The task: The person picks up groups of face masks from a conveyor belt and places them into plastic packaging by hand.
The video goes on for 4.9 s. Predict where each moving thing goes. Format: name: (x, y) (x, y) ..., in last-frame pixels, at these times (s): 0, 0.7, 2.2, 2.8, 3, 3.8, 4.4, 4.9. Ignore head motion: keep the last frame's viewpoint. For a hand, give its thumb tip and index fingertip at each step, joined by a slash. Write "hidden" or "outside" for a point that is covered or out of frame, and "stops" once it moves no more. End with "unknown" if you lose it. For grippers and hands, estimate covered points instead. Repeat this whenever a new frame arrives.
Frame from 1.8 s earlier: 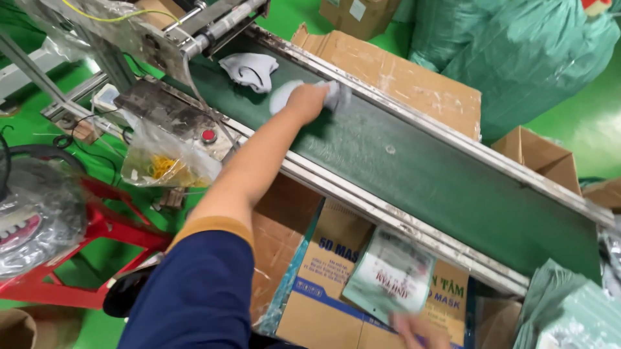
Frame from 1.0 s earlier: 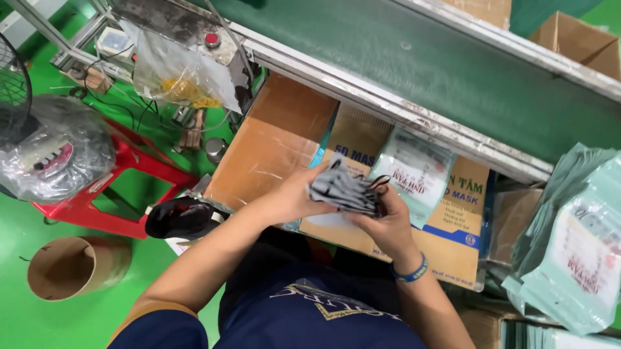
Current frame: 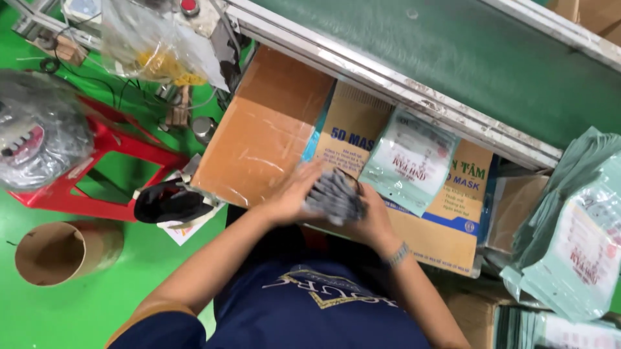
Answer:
stack of grey face masks: (335, 197) (335, 192) (349, 177) (350, 192) (351, 188) (344, 186) (359, 193) (334, 214)
left hand: (325, 217)/(330, 175) (330, 211)/(336, 190) (339, 193)/(337, 177) (336, 221)/(339, 219) (337, 223)/(345, 220) (335, 198)/(329, 136) (328, 231)/(341, 163) (327, 218)/(341, 189)
right hand: (335, 221)/(351, 192) (358, 217)/(360, 189) (342, 210)/(342, 192) (376, 209)/(350, 191) (363, 199)/(348, 192) (349, 205)/(349, 193) (342, 215)/(344, 191) (396, 208)/(398, 195)

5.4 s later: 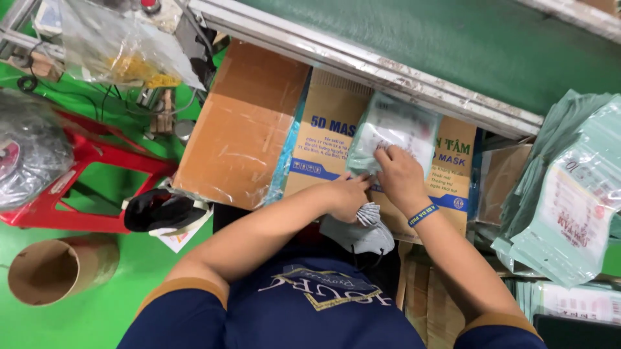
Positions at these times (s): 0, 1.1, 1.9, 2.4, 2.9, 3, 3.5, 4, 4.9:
stack of grey face masks: (359, 229) (370, 238) (352, 236) (468, 131) hidden hidden hidden hidden hidden
stack of grey face masks: hidden hidden hidden outside outside outside (355, 24) (347, 164) (380, 175)
green printed plastic pouch: (396, 136) (360, 231) (352, 224) (482, 108) hidden hidden hidden hidden hidden
left hand: (362, 223)/(370, 208) (359, 239)/(368, 225) (329, 214)/(318, 208) (292, 163)/(290, 166) (279, 10)/outside (283, 4)/outside (350, 17)/(345, 7) (326, 190)/(338, 146) (334, 226)/(340, 160)
right hand: (383, 171)/(381, 159) (358, 213)/(357, 184) (384, 206)/(380, 205) (468, 118)/(469, 106) (529, 187)/(523, 178) (524, 186)/(520, 177) (369, 144)/(404, 102) (337, 189)/(350, 156) (347, 203)/(351, 176)

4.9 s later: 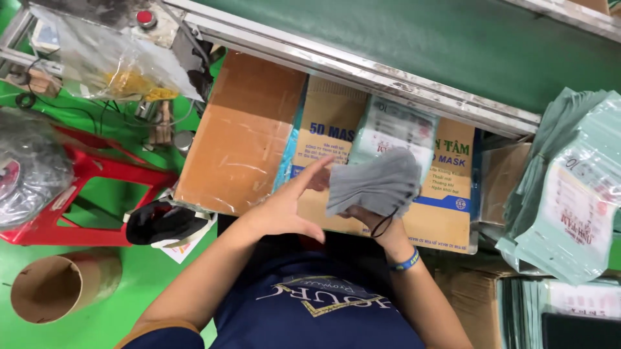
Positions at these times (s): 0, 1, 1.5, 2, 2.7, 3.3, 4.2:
stack of grey face masks: (376, 184) (359, 243) (345, 200) (373, 175) (369, 245) (374, 248) hidden
green printed plastic pouch: (396, 136) (387, 145) (384, 181) (368, 171) (368, 231) (374, 239) hidden
left hand: (332, 235)/(337, 170) (354, 239)/(359, 226) (335, 197)/(349, 182) (348, 194)/(357, 180) (357, 218)/(355, 197) (347, 227)/(337, 222) (307, 130)/(302, 104)
right hand: (346, 212)/(349, 185) (381, 184)/(381, 170) (390, 185)/(376, 178) (343, 216)/(349, 181) (376, 219)/(372, 213) (413, 220)/(409, 216) (597, 197)/(577, 192)

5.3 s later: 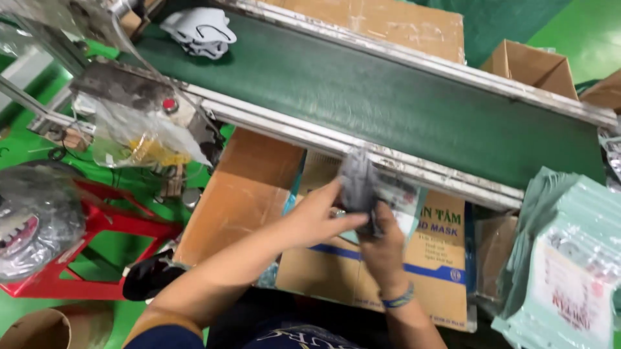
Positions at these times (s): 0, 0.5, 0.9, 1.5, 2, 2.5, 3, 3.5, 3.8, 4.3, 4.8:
stack of grey face masks: (357, 186) (331, 242) (332, 249) (346, 274) (346, 292) (345, 299) (338, 248) (366, 253) (374, 329) (360, 310) (392, 299)
green printed plastic pouch: (396, 204) (396, 204) (396, 204) (396, 204) (378, 214) (380, 214) (368, 241) (347, 266) (359, 326) (352, 310) (422, 295)
left hand: (356, 213)/(353, 170) (317, 263)/(328, 219) (327, 273)/(333, 228) (328, 291)/(334, 258) (337, 296)/(355, 246) (346, 297)/(352, 272) (329, 247)/(335, 232) (344, 263)/(356, 258) (363, 323)/(367, 315) (349, 287)/(345, 280) (359, 270)/(348, 268)
right hand: (361, 223)/(375, 194) (335, 274)/(348, 235) (330, 274)/(346, 235) (331, 299)/(336, 266) (364, 243)/(367, 220) (368, 241)/(371, 226) (378, 239)/(369, 228) (331, 288)/(328, 254) (361, 308)/(362, 271) (376, 290)/(370, 284) (419, 270)/(413, 265)

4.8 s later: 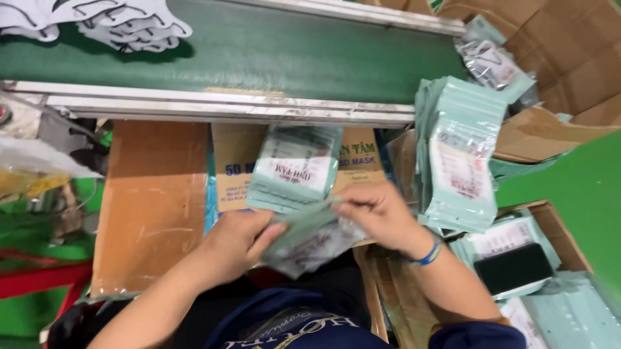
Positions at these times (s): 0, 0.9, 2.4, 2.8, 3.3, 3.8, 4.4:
stack of grey face masks: (126, 21) (120, 11) (270, 219) (294, 270) (276, 256) (268, 245) (284, 209)
green printed plastic pouch: (295, 167) (295, 167) (295, 167) (295, 167) (296, 158) (283, 187) (286, 206)
left hand: (281, 231)/(271, 233) (158, 40)/(166, 16) (264, 230)/(258, 205) (265, 277)/(275, 237) (280, 252)/(282, 220) (267, 236)/(278, 215) (276, 213)/(288, 201)

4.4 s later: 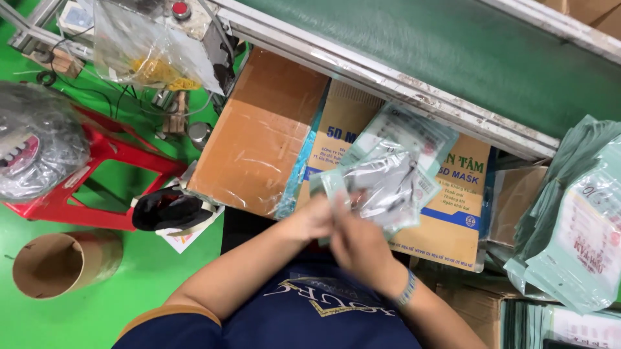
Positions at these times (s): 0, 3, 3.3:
stack of grey face masks: hidden outside (364, 100)
green printed plastic pouch: (376, 189) outside outside
left hand: (357, 194)/(371, 188) outside (359, 81)/(356, 64)

